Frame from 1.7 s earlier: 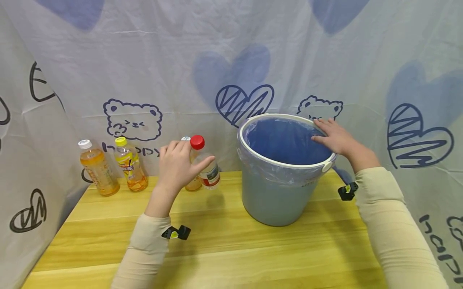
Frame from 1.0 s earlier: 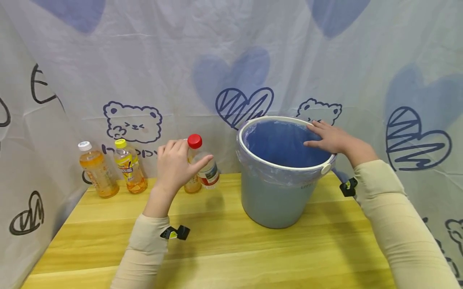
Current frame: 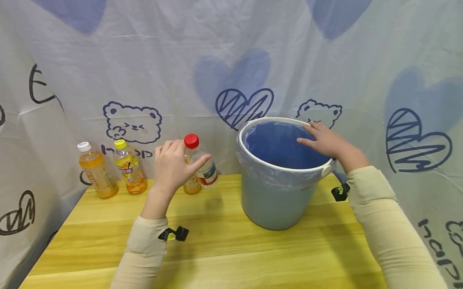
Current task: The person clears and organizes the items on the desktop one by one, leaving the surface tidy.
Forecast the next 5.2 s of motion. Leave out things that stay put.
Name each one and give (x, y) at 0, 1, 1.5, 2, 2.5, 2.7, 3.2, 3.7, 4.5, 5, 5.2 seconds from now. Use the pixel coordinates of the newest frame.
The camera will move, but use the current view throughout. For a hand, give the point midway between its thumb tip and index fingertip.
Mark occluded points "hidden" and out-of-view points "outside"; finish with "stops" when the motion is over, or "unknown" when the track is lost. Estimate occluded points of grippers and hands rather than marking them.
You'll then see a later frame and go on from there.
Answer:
clear plastic bottle with red cap: (202, 163) (208, 130) (215, 113) (232, 110) (246, 125) (248, 129) (254, 135) (260, 145) hidden hidden hidden
left hand: (199, 154) (203, 118) (211, 105) (225, 104) (239, 122) (240, 126) (246, 133) (252, 141) (244, 148) (225, 156) (215, 158)

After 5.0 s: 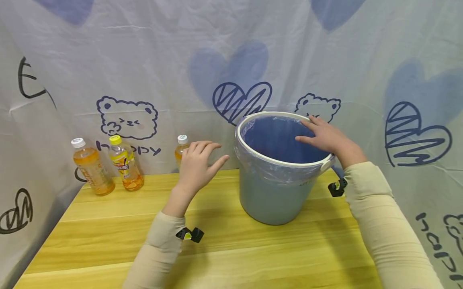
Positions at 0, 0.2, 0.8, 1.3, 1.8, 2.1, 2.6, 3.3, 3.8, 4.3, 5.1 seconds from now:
orange tea bottle with white cap: (183, 160) (183, 160) (183, 160) (183, 160) (183, 160) (189, 163) (190, 164) (189, 170) (191, 169) (191, 160) (196, 143)
left hand: (223, 152) (213, 154) (191, 156) (181, 155) (185, 151) (188, 149) (189, 152) (191, 158) (192, 159) (191, 152) (191, 135)

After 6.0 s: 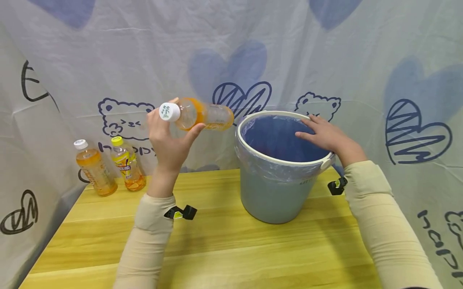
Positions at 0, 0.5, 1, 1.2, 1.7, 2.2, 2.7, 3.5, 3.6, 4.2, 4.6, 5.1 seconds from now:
orange tea bottle with white cap: (201, 115) (225, 117) (240, 127) (243, 128) (247, 128) (278, 160) hidden hidden hidden hidden hidden hidden
left hand: (193, 114) (213, 117) (225, 124) (225, 123) (226, 120) (230, 128) (222, 140) (196, 159) (192, 160) (163, 165) (145, 165) (129, 161)

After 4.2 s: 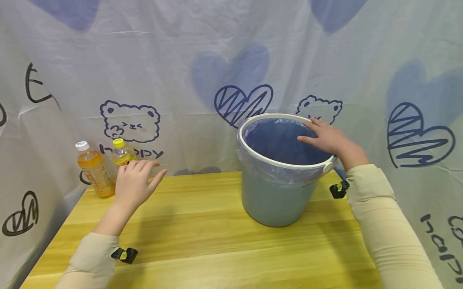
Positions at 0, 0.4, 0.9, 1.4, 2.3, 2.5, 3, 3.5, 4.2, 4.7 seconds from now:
drink bottle with yellow cap and label: (127, 162) (127, 162) (127, 162) (127, 162) (127, 162) (130, 166) (131, 168) (134, 169) (141, 170) (150, 166)
left hand: (164, 167) (146, 167) (129, 163) (124, 158) (126, 153) (127, 152) (127, 153) (133, 156) (140, 159) (148, 155)

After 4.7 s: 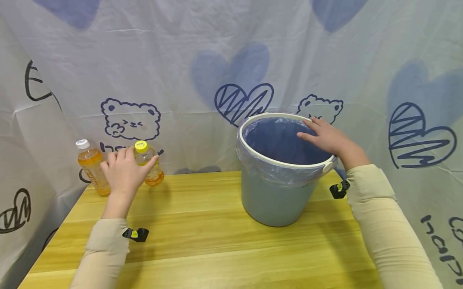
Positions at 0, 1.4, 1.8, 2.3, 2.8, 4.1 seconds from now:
drink bottle with yellow cap and label: (149, 165) (185, 153) (191, 141) (196, 126) (212, 118) (247, 131)
left hand: (148, 153) (180, 145) (182, 136) (187, 125) (202, 120) (232, 132)

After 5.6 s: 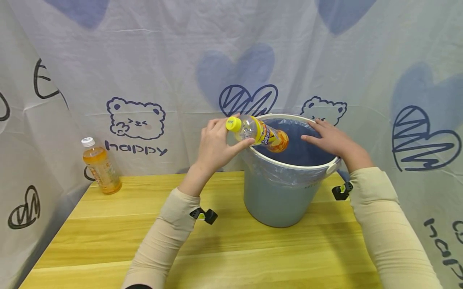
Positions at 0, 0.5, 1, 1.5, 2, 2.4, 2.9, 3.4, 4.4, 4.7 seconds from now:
drink bottle with yellow cap and label: (260, 133) (277, 156) stops
left hand: (244, 129) (243, 135) (235, 146) (223, 159) (199, 166) (176, 167) (142, 163) (122, 163) (99, 158) (96, 158)

